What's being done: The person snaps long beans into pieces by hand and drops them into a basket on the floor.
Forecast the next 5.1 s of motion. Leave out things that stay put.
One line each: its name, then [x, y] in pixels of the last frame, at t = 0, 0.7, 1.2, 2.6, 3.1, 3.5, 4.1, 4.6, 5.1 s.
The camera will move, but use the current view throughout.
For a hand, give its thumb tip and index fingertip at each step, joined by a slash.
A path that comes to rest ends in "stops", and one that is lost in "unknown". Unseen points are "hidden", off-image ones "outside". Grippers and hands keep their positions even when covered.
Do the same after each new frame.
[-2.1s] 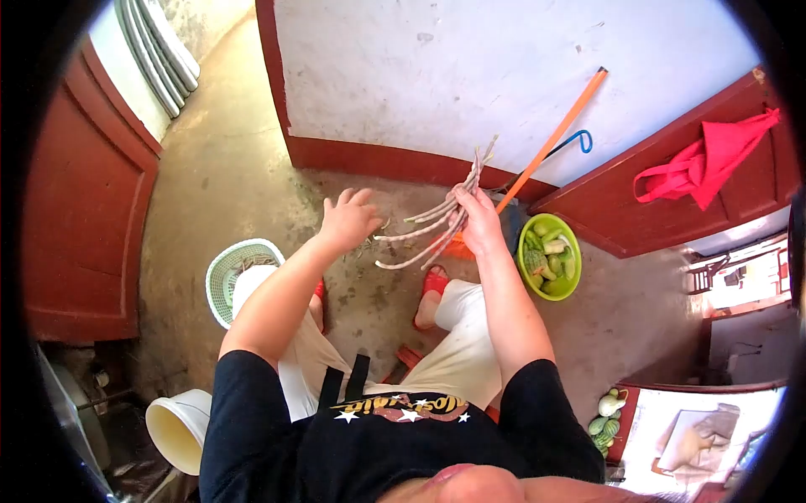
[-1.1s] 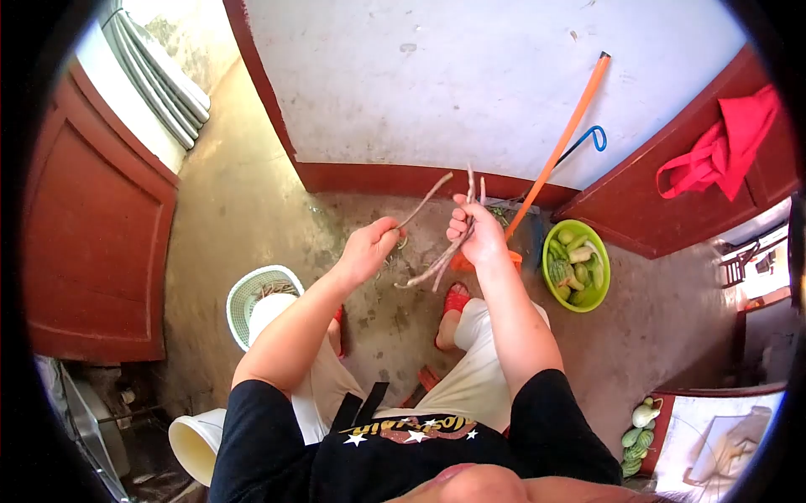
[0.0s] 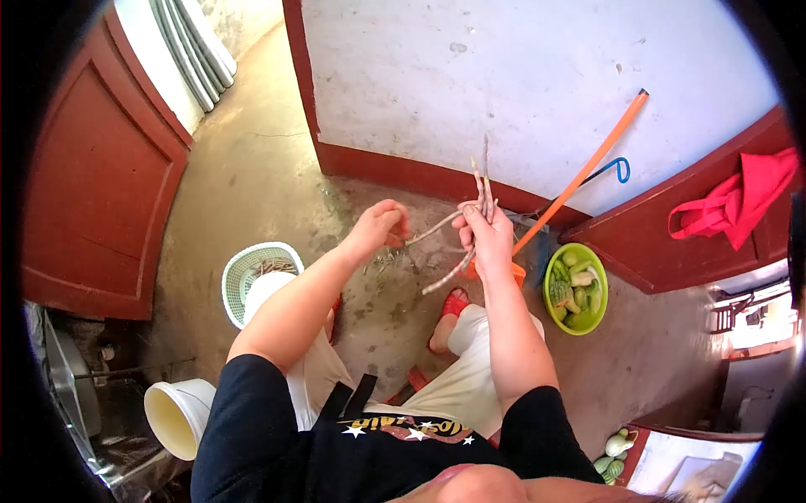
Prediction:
bunch of purple long beans: [476, 220] [430, 220] [406, 227] [435, 224] [442, 243] [450, 240] [445, 242] [437, 231] [444, 246]
left hand: [398, 215]/[405, 219] [387, 211]/[389, 216] [407, 235]/[408, 235] [398, 242]/[396, 241] [396, 229]/[400, 227] [410, 250]/[416, 256] [414, 240]/[420, 249] [405, 229]/[403, 238] [374, 201]/[374, 205]
right hand: [471, 205]/[466, 206] [422, 224]/[421, 224] [415, 239]/[420, 235] [429, 229]/[431, 233] [436, 227]/[438, 230] [447, 218]/[451, 221] [439, 222]/[443, 228] [427, 227]/[433, 227] [438, 223]/[437, 222]

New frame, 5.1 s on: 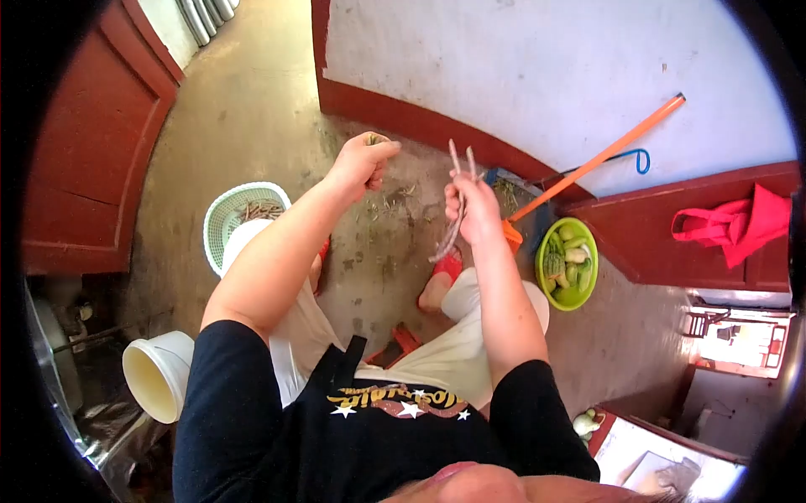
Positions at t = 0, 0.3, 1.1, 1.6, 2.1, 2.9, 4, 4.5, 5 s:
bunch of purple long beans: [460, 205] [465, 215] [472, 190] [463, 178] [512, 194] [458, 174] [497, 174] [476, 193] [468, 182]
left hand: [391, 145]/[389, 151] [432, 225]/[434, 225] [430, 193]/[437, 203] [434, 200]/[438, 207] [430, 188]/[438, 198] [429, 200]/[425, 198] [416, 191]/[412, 194] [437, 199]/[437, 205] [432, 171]/[435, 178]
right hand: [457, 179]/[455, 177] [480, 174]/[472, 173] [478, 170]/[467, 168] [450, 182]/[451, 188] [522, 176]/[517, 170] [445, 186]/[446, 185] [485, 176]/[489, 174] [480, 180]/[481, 183] [458, 181]/[460, 183]

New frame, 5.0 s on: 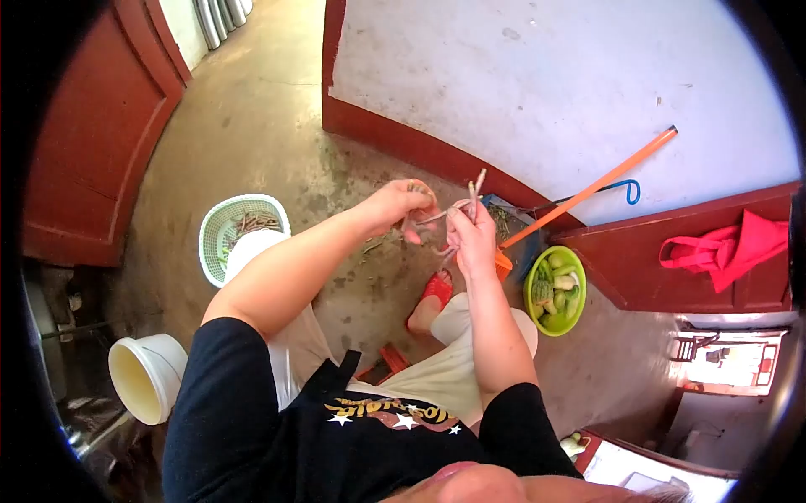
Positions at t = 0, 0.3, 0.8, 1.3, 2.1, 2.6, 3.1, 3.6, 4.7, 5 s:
bunch of purple long beans: [465, 210] [470, 210] [462, 213] [433, 209] [443, 245] [445, 226] [451, 218] [447, 217] [438, 215] [438, 224]
left hand: [432, 198]/[434, 204] [430, 226]/[432, 230] [423, 197]/[426, 200] [395, 197]/[393, 202] [388, 242]/[398, 232] [403, 247]/[411, 254] [386, 231]/[384, 239] [412, 229]/[414, 239] [405, 224]/[401, 229] [404, 205]/[404, 212]
right hand: [456, 209]/[457, 211] [466, 201]/[464, 203] [450, 210]/[449, 212] [434, 214]/[444, 213] [459, 202]/[450, 205] [472, 199]/[458, 202] [466, 201]/[455, 204] [454, 206]/[440, 209] [445, 206]/[437, 205] [432, 210]/[426, 210]

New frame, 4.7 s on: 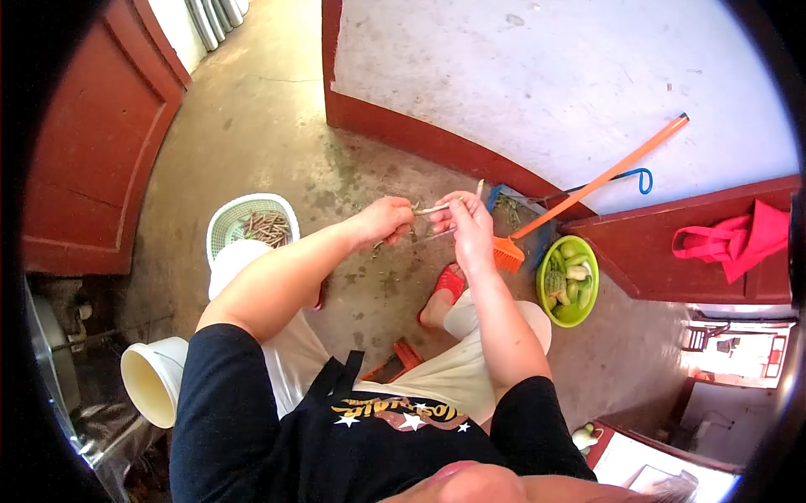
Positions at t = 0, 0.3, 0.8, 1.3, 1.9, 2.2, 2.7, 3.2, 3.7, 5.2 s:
bunch of purple long beans: [447, 210] [447, 219] [441, 206] [432, 206] [423, 204] [426, 203] [432, 210] [470, 189] [464, 196] [430, 207]
left hand: [414, 220]/[409, 225] [411, 201]/[412, 208] [426, 216]/[425, 224] [413, 190]/[415, 189] [406, 199]/[401, 193] [398, 179]/[389, 176] [429, 213]/[425, 205] [421, 210]/[424, 209] [416, 205]/[416, 213] [425, 204]/[424, 213]
right hand: [454, 200]/[446, 200] [441, 205]/[434, 205] [434, 207]/[439, 211] [436, 212]/[442, 208] [428, 213]/[432, 205] [435, 211]/[436, 209] [433, 221]/[429, 207] [472, 189]/[463, 186] [498, 187]/[488, 184] [432, 211]/[434, 206]

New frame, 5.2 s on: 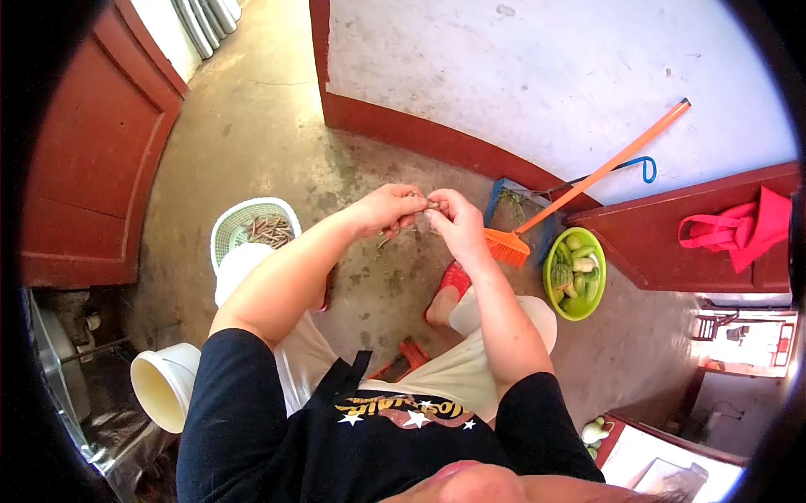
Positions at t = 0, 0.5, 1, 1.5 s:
left hand: [422, 203]/[422, 211] [419, 212]/[415, 215] [330, 171]/[328, 174] [258, 225]/[249, 213]
right hand: [430, 209]/[432, 204] [429, 215]/[432, 210] [431, 221]/[436, 204] [414, 242]/[413, 232]

